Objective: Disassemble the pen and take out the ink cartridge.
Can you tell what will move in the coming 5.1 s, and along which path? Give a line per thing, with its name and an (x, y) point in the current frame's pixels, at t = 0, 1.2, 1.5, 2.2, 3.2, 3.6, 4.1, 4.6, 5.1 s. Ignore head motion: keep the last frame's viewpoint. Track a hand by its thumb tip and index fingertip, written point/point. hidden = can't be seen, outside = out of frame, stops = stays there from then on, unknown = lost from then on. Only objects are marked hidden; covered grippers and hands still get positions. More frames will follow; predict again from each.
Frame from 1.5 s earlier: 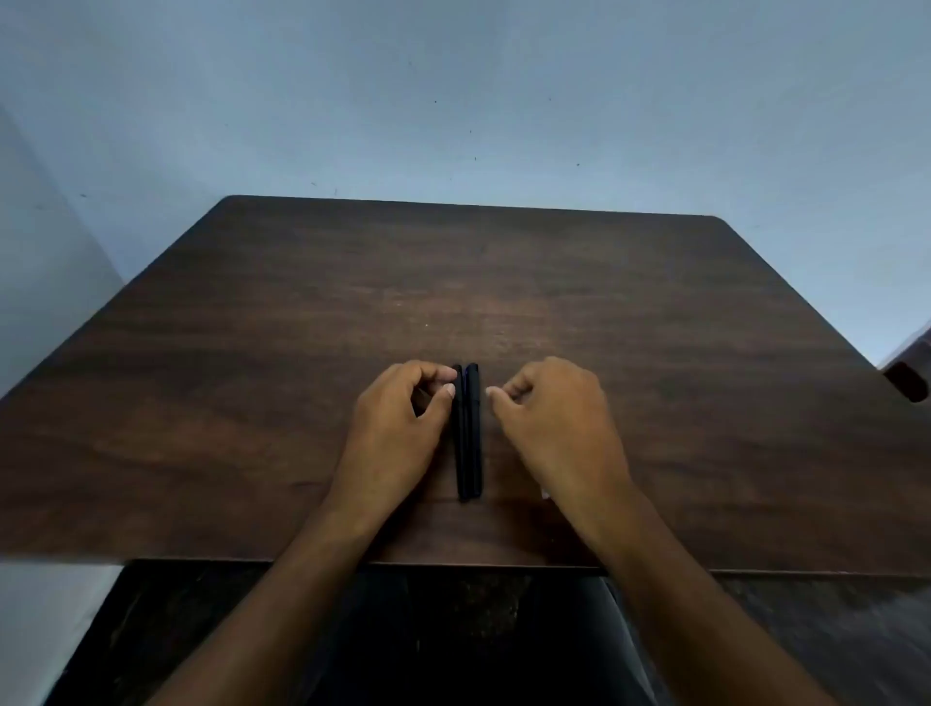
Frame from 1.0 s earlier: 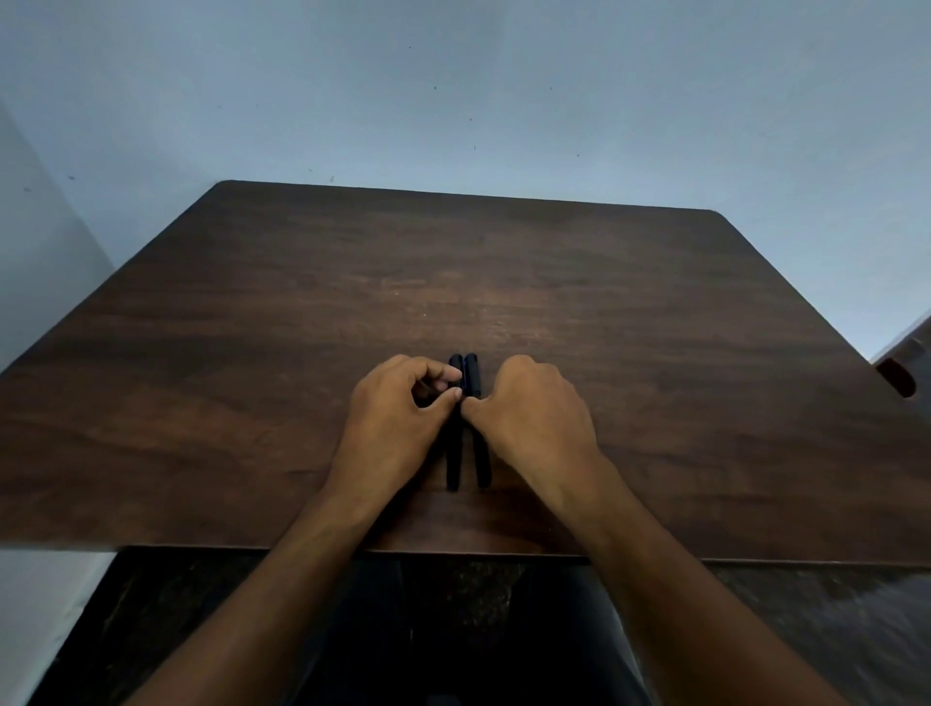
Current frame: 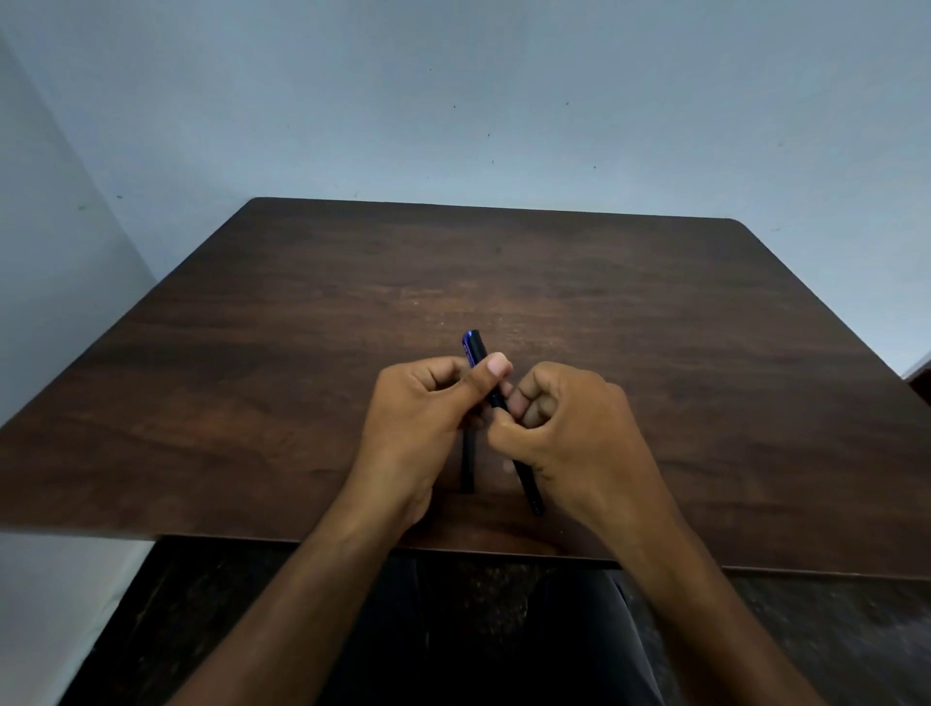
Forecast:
black pen barrel: (525, 472) (568, 434) (558, 442) (532, 443) (513, 464) (519, 429) (517, 416) stops
black pen cap with blue clip: (476, 352) (412, 331) (428, 365) hidden hidden hidden hidden hidden hidden
black pen grip section with blue tip: hidden (512, 389) (504, 395) (476, 401) (466, 395) (466, 387) (459, 375) (453, 369) (452, 371)
left hand: (502, 361)/(509, 382) (415, 315)/(429, 335) (436, 345)/(430, 372) (437, 373)/(399, 403) (459, 383)/(473, 373) (472, 357)/(470, 389) (476, 351)/(453, 382) (472, 355)/(447, 378) (461, 364)/(457, 365)
right hand: (492, 414)/(511, 422) (535, 413)/(543, 441) (525, 421)/(537, 476) (496, 424)/(509, 479) (485, 427)/(468, 445) (488, 411)/(483, 435) (482, 400)/(480, 437) (479, 396)/(471, 420) (478, 401)/(465, 411)

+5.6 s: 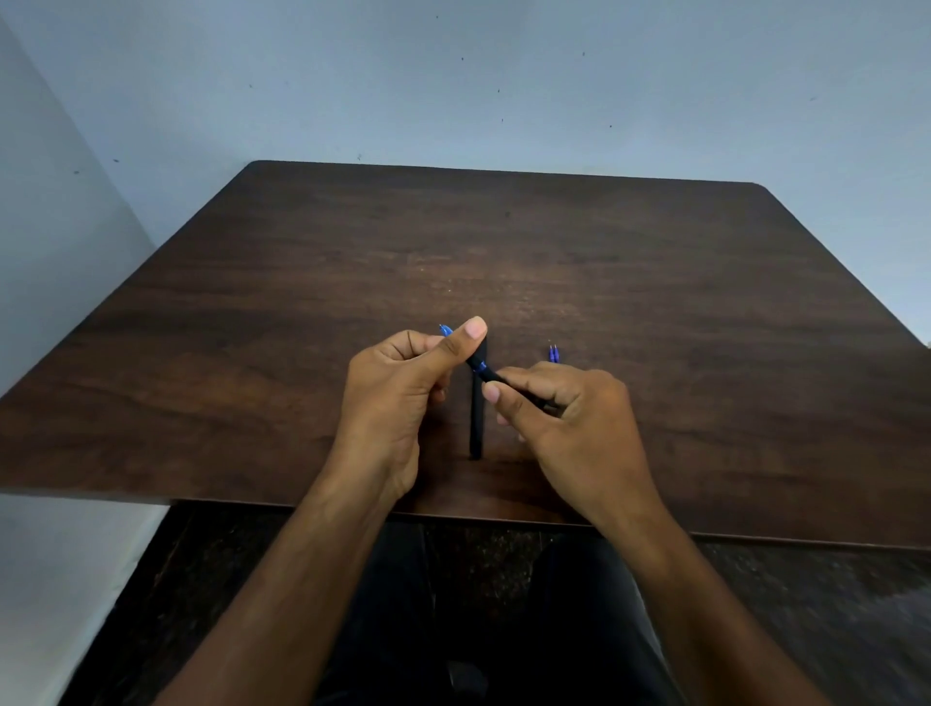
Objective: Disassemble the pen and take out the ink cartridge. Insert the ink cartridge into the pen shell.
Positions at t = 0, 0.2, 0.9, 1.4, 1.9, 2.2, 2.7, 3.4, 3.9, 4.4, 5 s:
black pen barrel: (531, 397) (526, 404) (528, 398) (535, 389) hidden hidden hidden hidden hidden (496, 429) (492, 374)
black pen grip section with blue tip: (465, 351) (461, 354) (454, 343) (460, 346) (459, 347) (458, 345) (371, 317) (376, 378) (376, 387) stops
blue ink cartridge: hidden hidden hidden hidden hidden (489, 374) (463, 373) (454, 375) (453, 376) (463, 340) (523, 306)
left hand: (485, 325)/(445, 366) (480, 328)/(437, 372) (466, 327)/(452, 348) (480, 335)/(472, 348) (473, 331)/(468, 346) (472, 332)/(465, 351) (382, 302)/(383, 317) (406, 381)/(384, 365) (404, 386)/(379, 359) (429, 345)/(431, 334) (506, 385)/(472, 338)
right hand: (492, 384)/(483, 381) (487, 392)/(483, 376) (489, 386)/(485, 369) (487, 368)/(481, 360) (486, 375)/(486, 369) (488, 379)/(486, 380) (478, 389)/(479, 395) (466, 388)/(464, 392) (466, 387)/(464, 393) (473, 360)/(465, 365) (508, 324)/(508, 328)

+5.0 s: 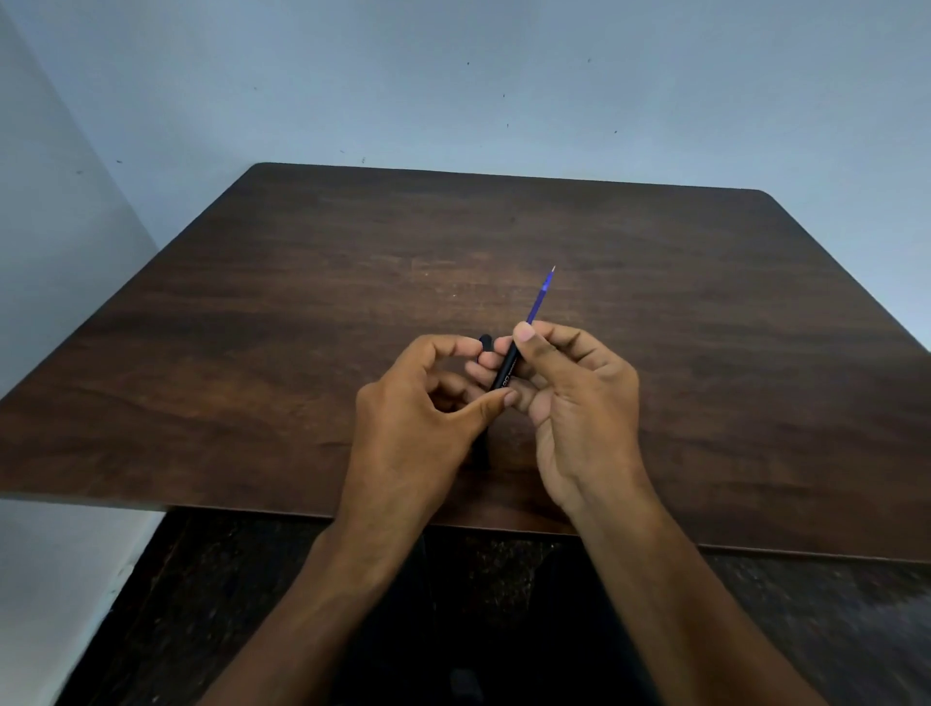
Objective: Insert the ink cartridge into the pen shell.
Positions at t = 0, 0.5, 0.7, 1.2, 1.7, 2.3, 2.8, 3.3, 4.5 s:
black pen barrel: (500, 381) (486, 376) (462, 378) (427, 369) (329, 356) (295, 361) (301, 358) (295, 357) (412, 366)
blue ink cartridge: (532, 313) (528, 312) (525, 303) (537, 278) (385, 384) (332, 400) (339, 417) (330, 419) (323, 401)
left hand: (515, 393)/(480, 346) (498, 390)/(486, 353) (470, 383)/(467, 354) (435, 374)/(430, 347) (340, 360)/(326, 330) (304, 365)/(287, 338) (307, 366)/(293, 338) (304, 366)/(292, 336) (414, 375)/(407, 351)
right hand: (516, 331)/(517, 335) (519, 319)/(522, 324) (522, 302)/(523, 309) (545, 268)/(544, 276) (385, 370)/(398, 378) (327, 371)/(342, 364) (334, 368)/(352, 355) (321, 368)/(337, 354) (455, 350)/(470, 354)

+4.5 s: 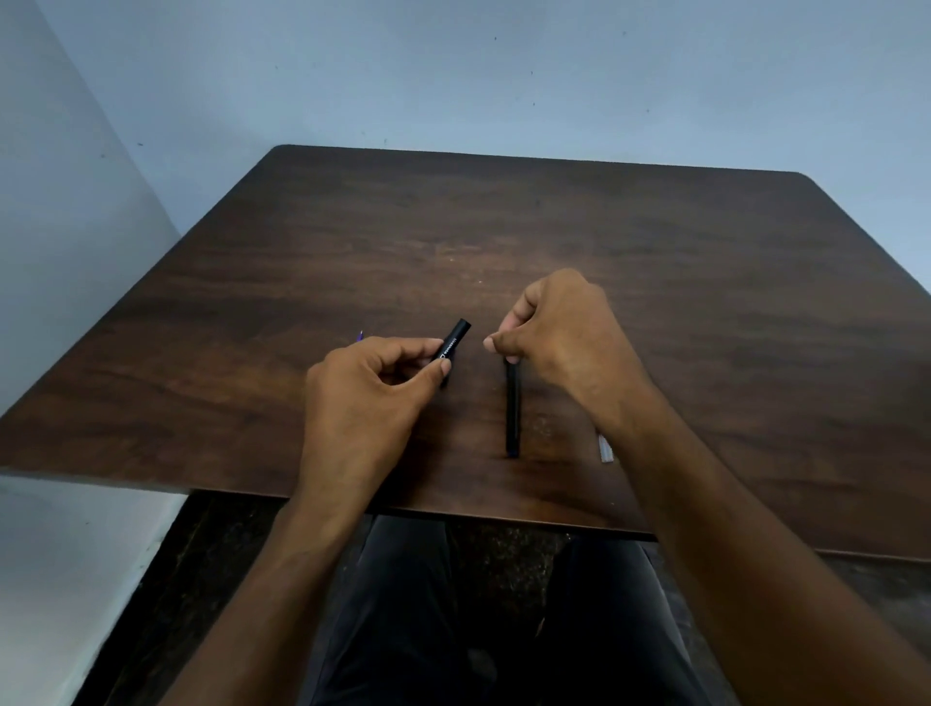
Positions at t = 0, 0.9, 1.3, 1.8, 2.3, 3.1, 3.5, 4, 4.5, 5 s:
black pen barrel: (442, 352) (520, 365) (516, 363) (508, 368) (493, 376) (483, 373) (475, 369) (456, 366) (365, 345) (369, 347)
blue ink cartridge: (593, 390) (593, 390) (593, 390) (600, 399) (631, 314) (550, 322) (534, 323) (506, 328) (411, 300) (412, 304)
left hand: (444, 361)/(437, 336) (523, 371)/(519, 344) (517, 372)/(517, 344) (510, 379)/(510, 348) (483, 386)/(496, 357) (480, 384)/(488, 355) (471, 381)/(481, 349) (456, 377)/(463, 346) (369, 356)/(369, 327) (369, 357)/(371, 329)
right hand: (484, 336)/(501, 341) (588, 365)/(616, 362) (589, 362)/(616, 366) (578, 362)/(614, 358) (637, 287)/(648, 307) (561, 312)/(558, 324) (519, 328)/(522, 341) (521, 303)/(520, 312) (440, 372)/(432, 359) (401, 377)/(387, 365)

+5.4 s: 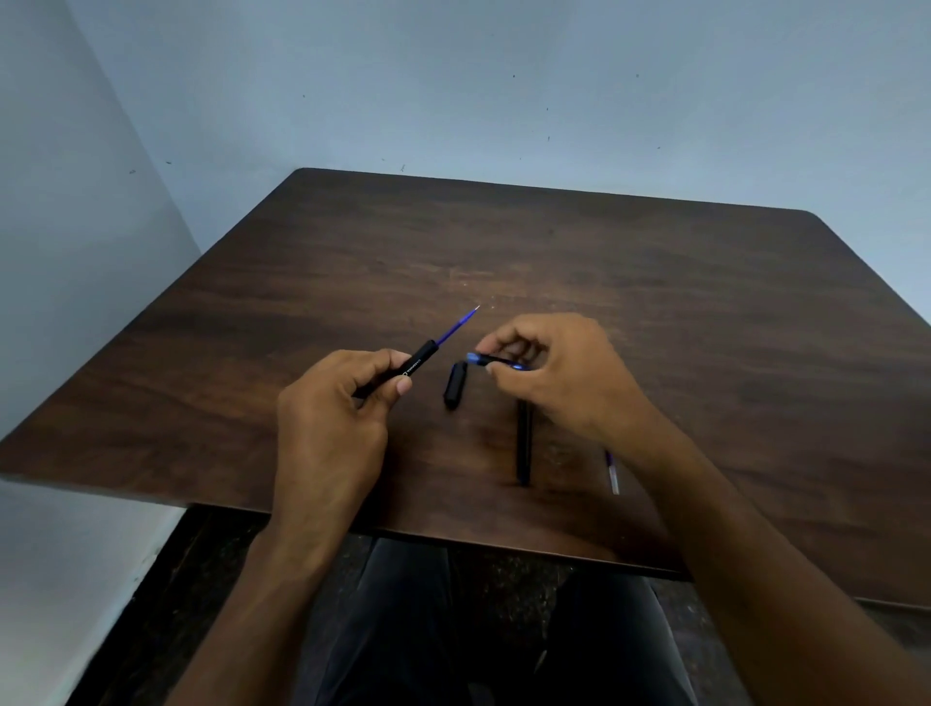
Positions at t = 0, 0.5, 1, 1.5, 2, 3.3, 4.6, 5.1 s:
black pen barrel: (399, 371) (465, 399) (480, 401) (481, 397) (485, 395) (467, 398) stops
black pen grip section with blue tip: (498, 362) (611, 354) (613, 370) (596, 370) (563, 375) (538, 376) stops
blue ink cartridge: (449, 332) (521, 374) (536, 383) (535, 383) hidden hidden hidden hidden
left hand: (402, 382)/(408, 352) (461, 413)/(472, 381) (476, 413)/(486, 386) (475, 408)/(488, 381) (482, 408)/(495, 380) (466, 412)/(477, 383) stops
right hand: (492, 371)/(479, 356) (589, 359)/(576, 349) (587, 378)/(577, 361) (578, 382)/(565, 365) (547, 387)/(545, 352) (556, 371)/(556, 375) (552, 374)/(551, 363) (544, 376)/(548, 352)

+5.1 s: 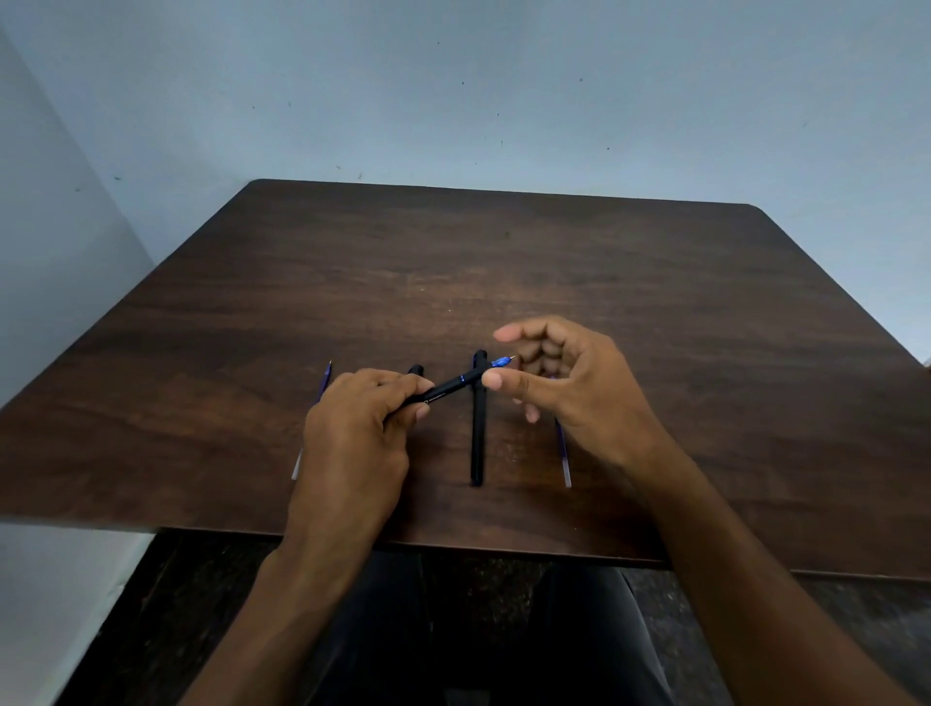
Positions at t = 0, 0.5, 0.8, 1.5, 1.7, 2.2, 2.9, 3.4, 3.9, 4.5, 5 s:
black pen barrel: (422, 397) (422, 396) (421, 398) (422, 404) (416, 400) (375, 385) (373, 386) (387, 390) (409, 395) stops
black pen cap with blue clip: (416, 370) (416, 370) (416, 370) (416, 370) (416, 370) (416, 370) (424, 371) (511, 351) (532, 342) (510, 350) (501, 343)
black pen grip section with blue tip: (484, 371) (480, 371) (482, 371) (480, 373) (473, 364) (423, 329) (425, 330) (446, 345) (472, 362) stops
left hand: (415, 413)/(427, 387) (417, 410)/(429, 383) (417, 414)/(428, 385) (422, 418)/(429, 390) (421, 411)/(428, 379) (387, 393)/(389, 355) (382, 393)/(382, 363) (396, 400)/(402, 367) (408, 408)/(417, 380) (408, 409)/(421, 383) (414, 405)/(423, 377)
right hand: (493, 375)/(497, 351) (499, 363)/(501, 360) (504, 366)/(499, 355) (501, 364)/(499, 360) (494, 349)/(494, 348) (416, 396)/(418, 352) (414, 387)/(414, 350) (489, 362)/(497, 353) (509, 361)/(509, 333) (504, 357)/(490, 330) (501, 351)/(493, 348)

